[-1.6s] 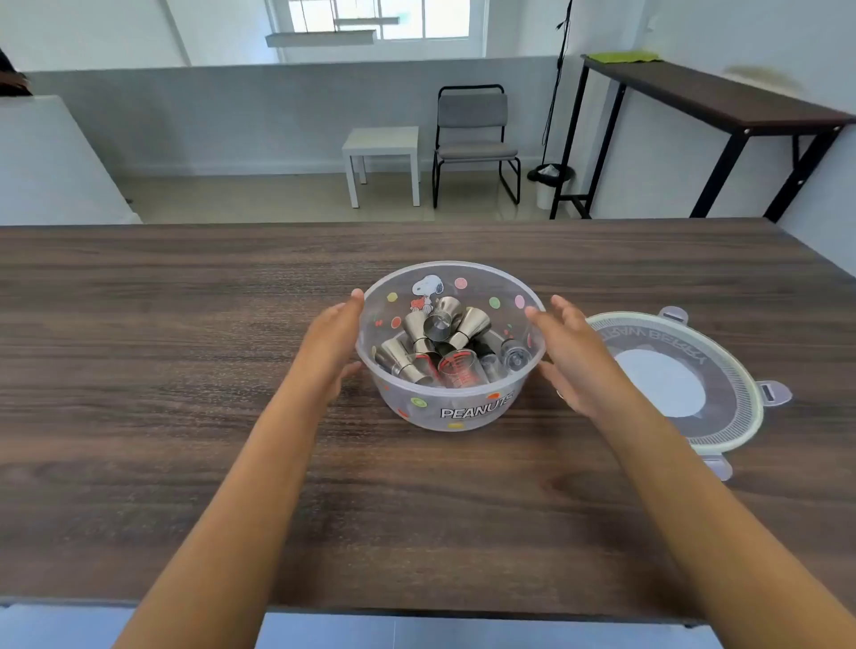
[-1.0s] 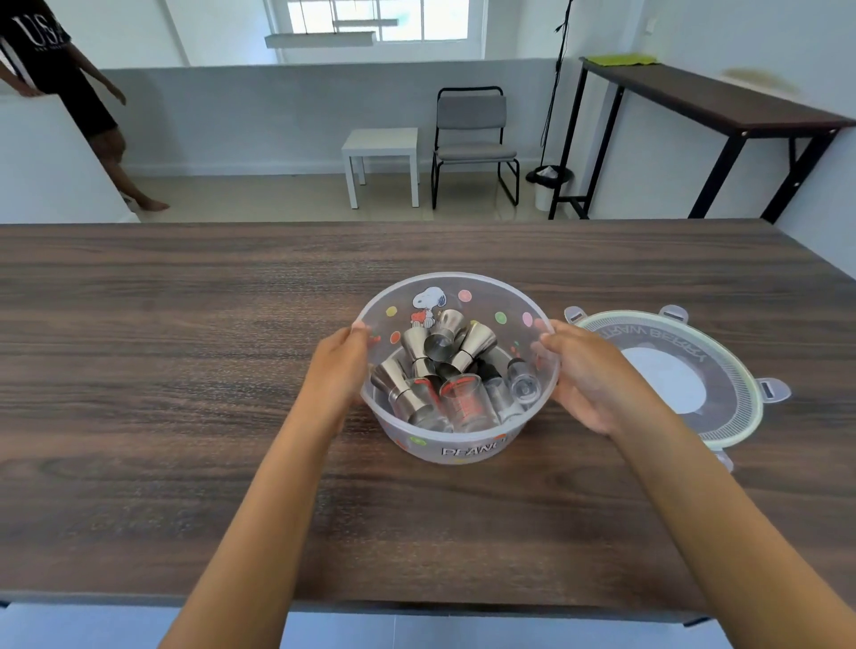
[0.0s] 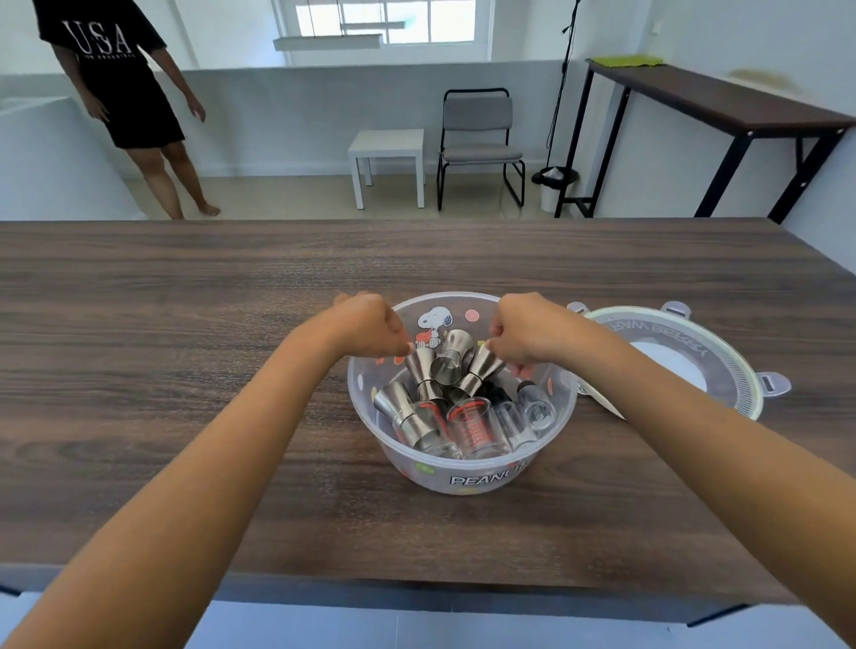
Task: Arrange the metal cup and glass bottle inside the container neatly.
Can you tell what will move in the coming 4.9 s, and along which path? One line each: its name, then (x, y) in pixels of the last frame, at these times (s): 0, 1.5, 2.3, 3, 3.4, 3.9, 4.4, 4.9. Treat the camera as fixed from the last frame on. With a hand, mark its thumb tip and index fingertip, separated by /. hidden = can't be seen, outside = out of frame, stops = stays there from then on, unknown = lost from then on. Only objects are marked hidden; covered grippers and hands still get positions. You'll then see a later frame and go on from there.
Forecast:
steel jigger cup: (404, 413) (404, 413) (404, 413) (408, 412) (406, 407) (413, 365) (422, 348) (420, 346)
steel jigger cup: (424, 373) (416, 367) (417, 348) (417, 348) (417, 345) (443, 341) (451, 336) (451, 336)
steel jigger cup: (452, 356) (452, 356) (461, 357) (464, 339) (478, 341) stops
steel jigger cup: (479, 371) (486, 355) (503, 358) stops
left hand: (412, 345)/(405, 351) (413, 342)/(410, 346) (401, 353)/(392, 328) (396, 386)/(381, 381) (393, 379)/(384, 378) (403, 339)/(405, 336) (418, 331)/(420, 330) (437, 361)/(448, 364)
right hand: (500, 338)/(506, 364) (470, 320)/(477, 307) (455, 338)/(462, 329) (456, 335)/(451, 314) (429, 333)/(425, 331) (459, 334)/(448, 315) (515, 357)/(498, 363) (537, 358)/(520, 370)

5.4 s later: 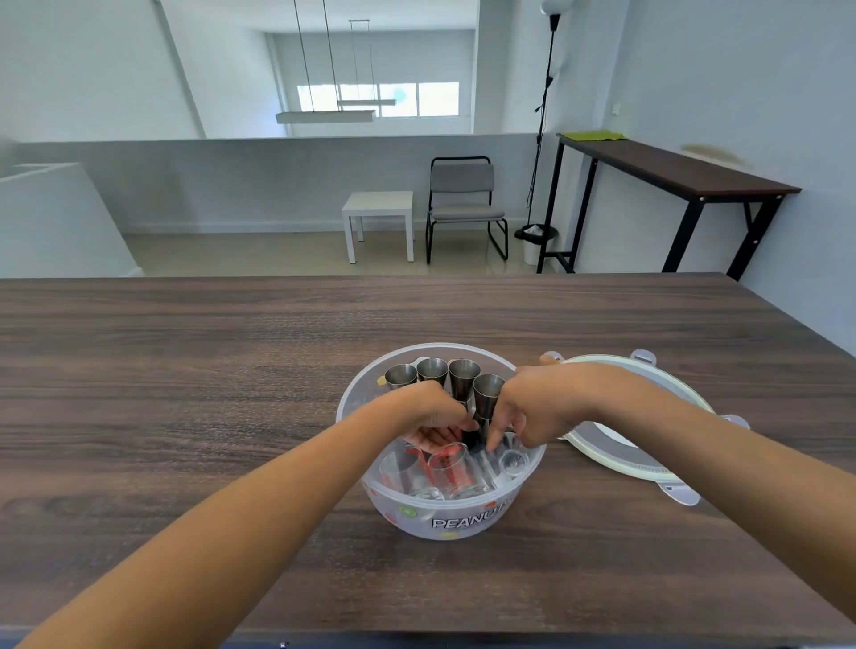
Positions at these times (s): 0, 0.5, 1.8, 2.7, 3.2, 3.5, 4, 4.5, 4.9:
glass dropper bottle with black cap: (483, 458) (467, 439) (382, 417) (382, 410) (380, 412) (380, 413) (383, 415) hidden hidden
glass dropper bottle with black cap: (512, 456) (510, 455) (497, 461) (482, 429) (457, 408) (468, 418) (506, 424) hidden hidden
measuring shot glass with red markings: (405, 470) (405, 470) (405, 470) (405, 470) (405, 470) (405, 470) (405, 470) (405, 470) (389, 477)
measuring shot glass with red markings: (453, 471) (453, 471) (453, 471) (453, 471) (453, 471) (453, 471) (453, 471) (453, 471) (477, 478)
left hand: (474, 428)/(462, 440) (445, 396)/(442, 408) (381, 375)/(371, 377) (374, 339)/(382, 363) (380, 377)/(378, 368) (379, 377)/(374, 375) (383, 380)/(377, 372) (388, 413)/(378, 411) (391, 447)/(377, 452)
right hand: (517, 430)/(474, 448) (520, 449)/(487, 452) (506, 456)/(482, 452) (500, 437)/(480, 416) (466, 416)/(455, 385) (472, 407)/(452, 397) (511, 406)/(508, 394) (480, 457)/(451, 447) (497, 478)/(464, 472)

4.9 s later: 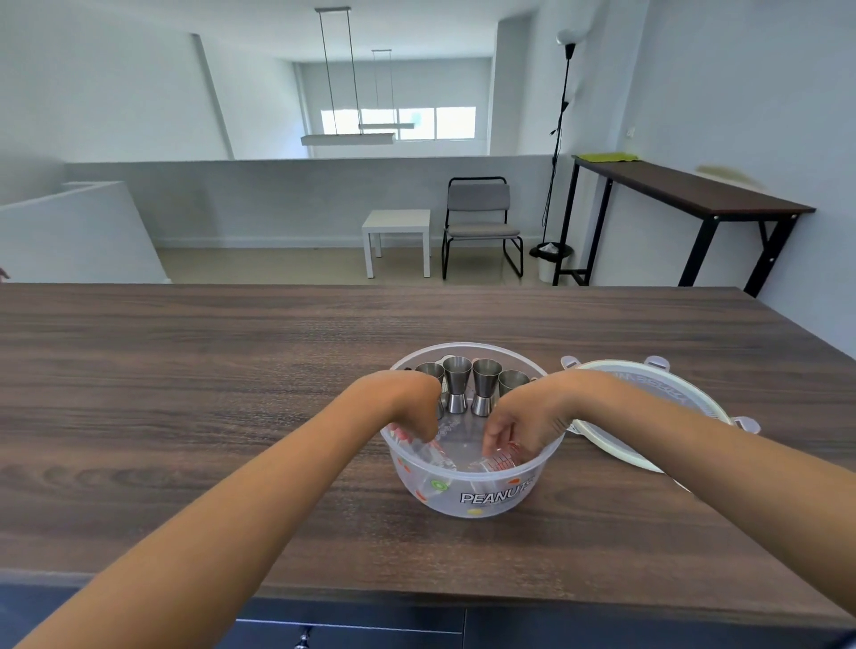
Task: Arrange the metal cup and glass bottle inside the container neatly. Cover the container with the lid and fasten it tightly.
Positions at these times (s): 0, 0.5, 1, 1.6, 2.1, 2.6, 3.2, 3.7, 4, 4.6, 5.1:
round clip-lock lid: (646, 415) (646, 415) (646, 415) (646, 415) (646, 415) (646, 415) (646, 415) (643, 414) (664, 400) (714, 327) (624, 331)
measuring shot glass with red markings: (427, 448) (442, 425) (452, 413) (451, 412) (449, 410) (447, 414) (449, 410) stops
measuring shot glass with red markings: (502, 458) (500, 439) (493, 428) (488, 417) (483, 409) stops
left hand: (422, 433)/(408, 437) (437, 408)/(438, 408) (441, 403)/(447, 402) (431, 400)/(448, 402) (428, 402)/(439, 407) (466, 377)/(468, 383) (595, 367)/(573, 366) (589, 383)/(578, 386) (581, 374)/(590, 374) (577, 266)/(615, 320) (546, 305)/(533, 301)
right hand: (519, 462)/(488, 458) (506, 445)/(478, 412) (496, 430)/(489, 413) (498, 404)/(491, 409) (486, 398)/(484, 401) (511, 374)/(507, 369) (727, 418)/(723, 427) (731, 434)/(728, 444) (756, 436)/(754, 427) (827, 383)/(814, 371) (715, 345)/(712, 343)

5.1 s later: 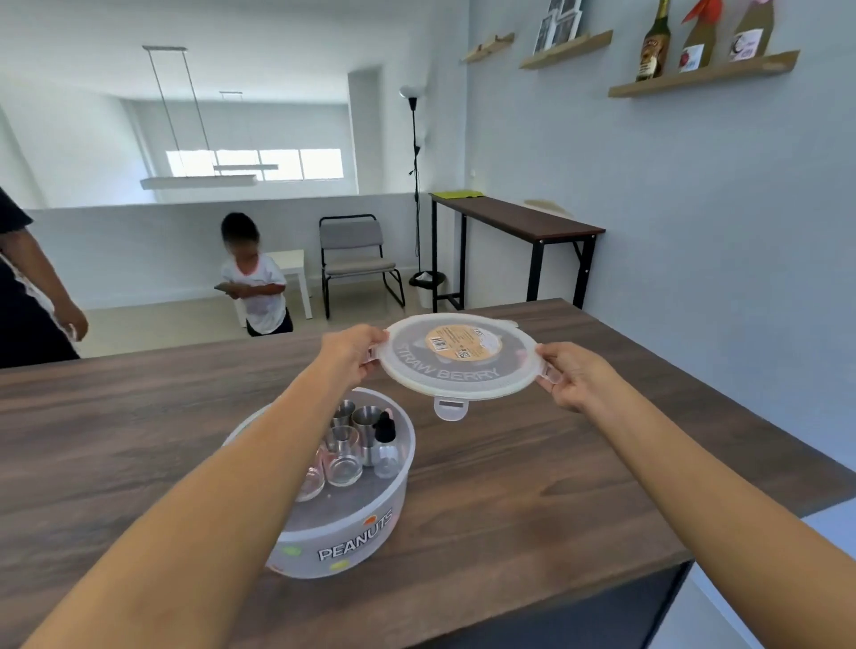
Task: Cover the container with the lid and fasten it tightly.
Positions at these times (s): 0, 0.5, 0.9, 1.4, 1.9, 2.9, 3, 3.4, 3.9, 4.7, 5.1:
round clip-lock lid: (460, 355) (345, 385) (314, 430) (318, 446) (319, 445) (318, 447) (318, 446) (317, 444) (321, 444) (313, 446) (312, 446)
left hand: (390, 340)/(382, 338) (262, 389)/(251, 388) (215, 437)/(197, 442) (220, 448)/(212, 458) (225, 433)/(229, 432) (317, 418)/(302, 391) (317, 418)/(302, 391) (316, 418)/(301, 390) (317, 417)/(302, 389) (286, 391)/(283, 410) (286, 392)/(286, 401)
right hand: (531, 355)/(529, 353) (418, 369)/(421, 368) (398, 401)/(400, 402) (405, 418)/(403, 418) (405, 410)/(396, 419) (394, 452)/(416, 416) (393, 453)/(415, 417) (373, 396)/(368, 378) (360, 390)/(356, 381) (360, 467)/(334, 439) (364, 461)/(334, 437)

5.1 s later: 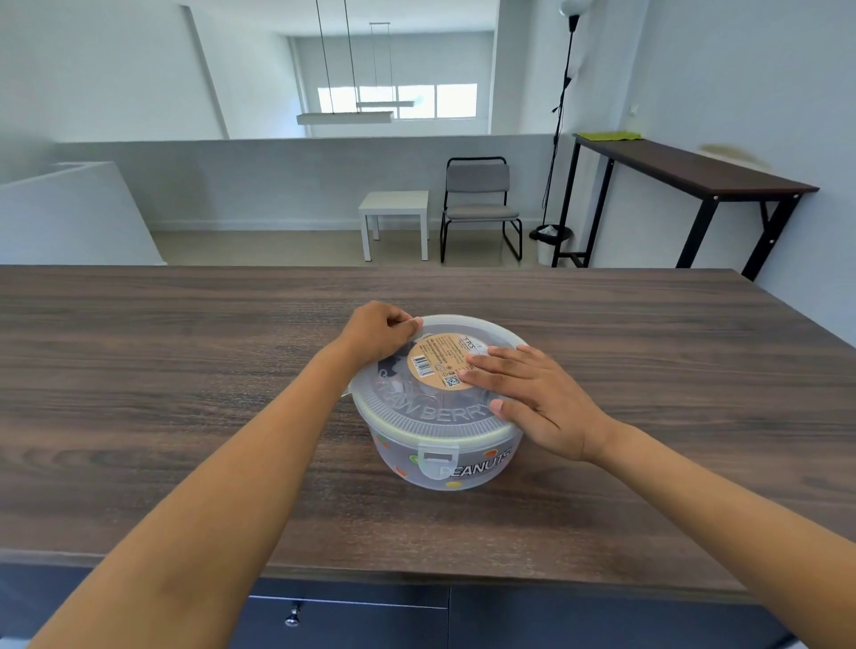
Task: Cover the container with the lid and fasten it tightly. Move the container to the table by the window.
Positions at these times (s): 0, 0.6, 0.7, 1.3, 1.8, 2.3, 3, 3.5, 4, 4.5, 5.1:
left hand: (420, 319)/(418, 329) (427, 328)/(425, 312) (431, 336)/(431, 311) (433, 340)/(433, 312) (432, 339)/(434, 314) (376, 330)/(375, 335) (362, 362)/(344, 373) (353, 374)/(348, 378) (371, 369)/(348, 375) (381, 348)/(348, 371) (388, 346)/(381, 391)
right hand: (493, 398)/(465, 369) (436, 462)/(433, 404) (435, 461)/(433, 406) (435, 453)/(433, 406) (435, 450)/(433, 406) (447, 399)/(418, 362) (434, 394)/(410, 363) (431, 393)/(407, 364) (432, 393)/(407, 366) (491, 332)/(505, 298) (499, 359)/(495, 376)

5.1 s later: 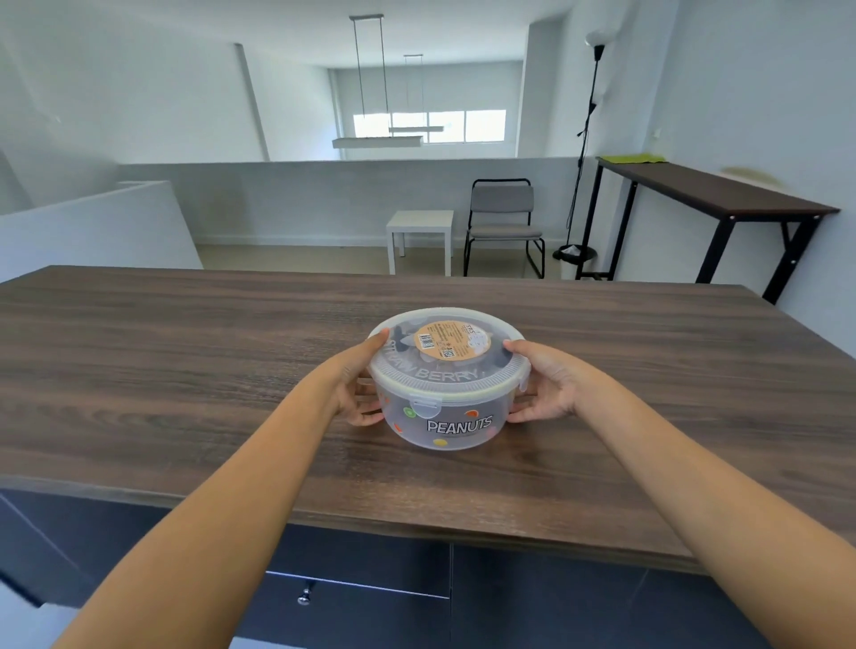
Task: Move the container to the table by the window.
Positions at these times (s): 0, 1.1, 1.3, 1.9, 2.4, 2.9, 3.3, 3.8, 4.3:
clear Peanuts plastic container: (447, 380) outside outside hidden hidden hidden hidden hidden hidden
round clip-lock lid: (447, 349) outside outside hidden hidden hidden hidden hidden hidden
left hand: (399, 334)/(392, 375) outside unknown
right hand: (497, 349)/(494, 366) outside outside unknown

